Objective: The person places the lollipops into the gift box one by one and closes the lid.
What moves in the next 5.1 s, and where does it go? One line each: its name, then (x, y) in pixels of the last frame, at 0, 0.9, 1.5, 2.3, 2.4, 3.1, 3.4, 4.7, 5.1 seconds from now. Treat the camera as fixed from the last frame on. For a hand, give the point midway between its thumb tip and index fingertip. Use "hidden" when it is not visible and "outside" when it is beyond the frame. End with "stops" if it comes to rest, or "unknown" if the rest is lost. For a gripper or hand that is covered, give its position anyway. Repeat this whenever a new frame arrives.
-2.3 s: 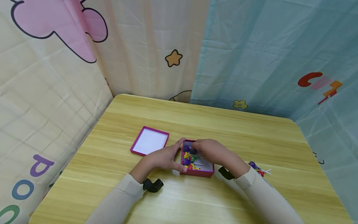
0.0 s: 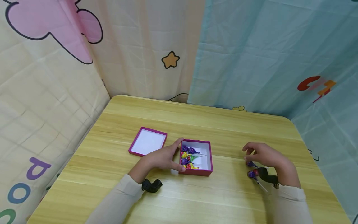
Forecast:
purple lollipop: (251, 164) (249, 163) (243, 155) (224, 149) (222, 149) (206, 151) (198, 153) (189, 158) (189, 159)
right hand: (243, 156) (247, 165) (240, 157) (223, 152) (220, 152) (203, 154) (196, 156) (186, 161) (185, 162)

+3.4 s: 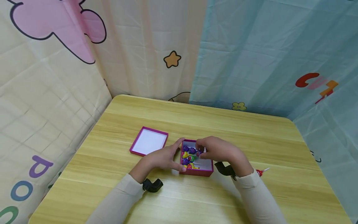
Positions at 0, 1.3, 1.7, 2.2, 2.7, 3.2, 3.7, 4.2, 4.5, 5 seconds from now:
purple lollipop: (199, 153) (190, 158) stops
right hand: (197, 156) (186, 162) (186, 162) (186, 162) (186, 162) (187, 162) (193, 159) (209, 154) (223, 154) (244, 163)

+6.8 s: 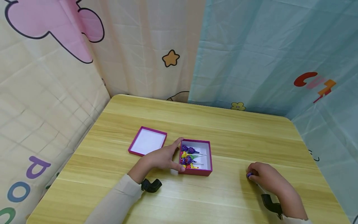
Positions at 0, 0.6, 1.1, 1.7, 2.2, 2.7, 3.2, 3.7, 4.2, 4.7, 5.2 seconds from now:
purple lollipop: (250, 175) (246, 172) (239, 166) (230, 158) (220, 151) (206, 147) (197, 147) (192, 146) (192, 148) (191, 151) (189, 152)
right hand: (248, 178) (243, 175) (237, 168) (228, 160) (217, 153) (203, 149) (194, 148) (188, 149) (189, 152) (189, 154) (187, 155)

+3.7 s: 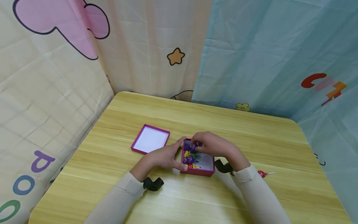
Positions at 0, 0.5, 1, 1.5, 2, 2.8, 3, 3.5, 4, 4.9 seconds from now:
right hand: (191, 148) (192, 151) (192, 153) (189, 154) (189, 153) (215, 150) (226, 150) (249, 161) (258, 172) (259, 177)

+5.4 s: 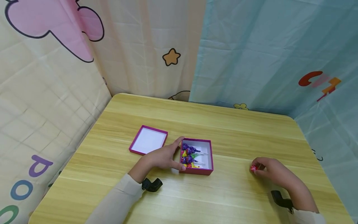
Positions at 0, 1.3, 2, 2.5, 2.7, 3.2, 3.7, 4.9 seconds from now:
red lollipop: (254, 169) (230, 153) (211, 149) (200, 149) (197, 150) (192, 152) stops
right hand: (252, 172) (229, 157) (209, 152) (198, 152) (195, 153) (191, 155) stops

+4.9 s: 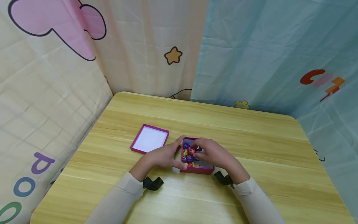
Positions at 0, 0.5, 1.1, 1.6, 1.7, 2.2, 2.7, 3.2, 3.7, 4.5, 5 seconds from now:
magenta gift box lid: (150, 139) (150, 139) (150, 139) (150, 139) (150, 139) (150, 141) (150, 140) (154, 127) (165, 117) (198, 123) (202, 135)
left hand: (185, 151) (185, 151) (173, 143) (149, 135) (146, 135) (136, 133) (140, 133) (139, 120) (153, 113) (183, 124) (189, 145)
right hand: (190, 153) (193, 147) (182, 138) (166, 137) (163, 137) (151, 148) (154, 148) (160, 136) (176, 122) (212, 124) (214, 145)

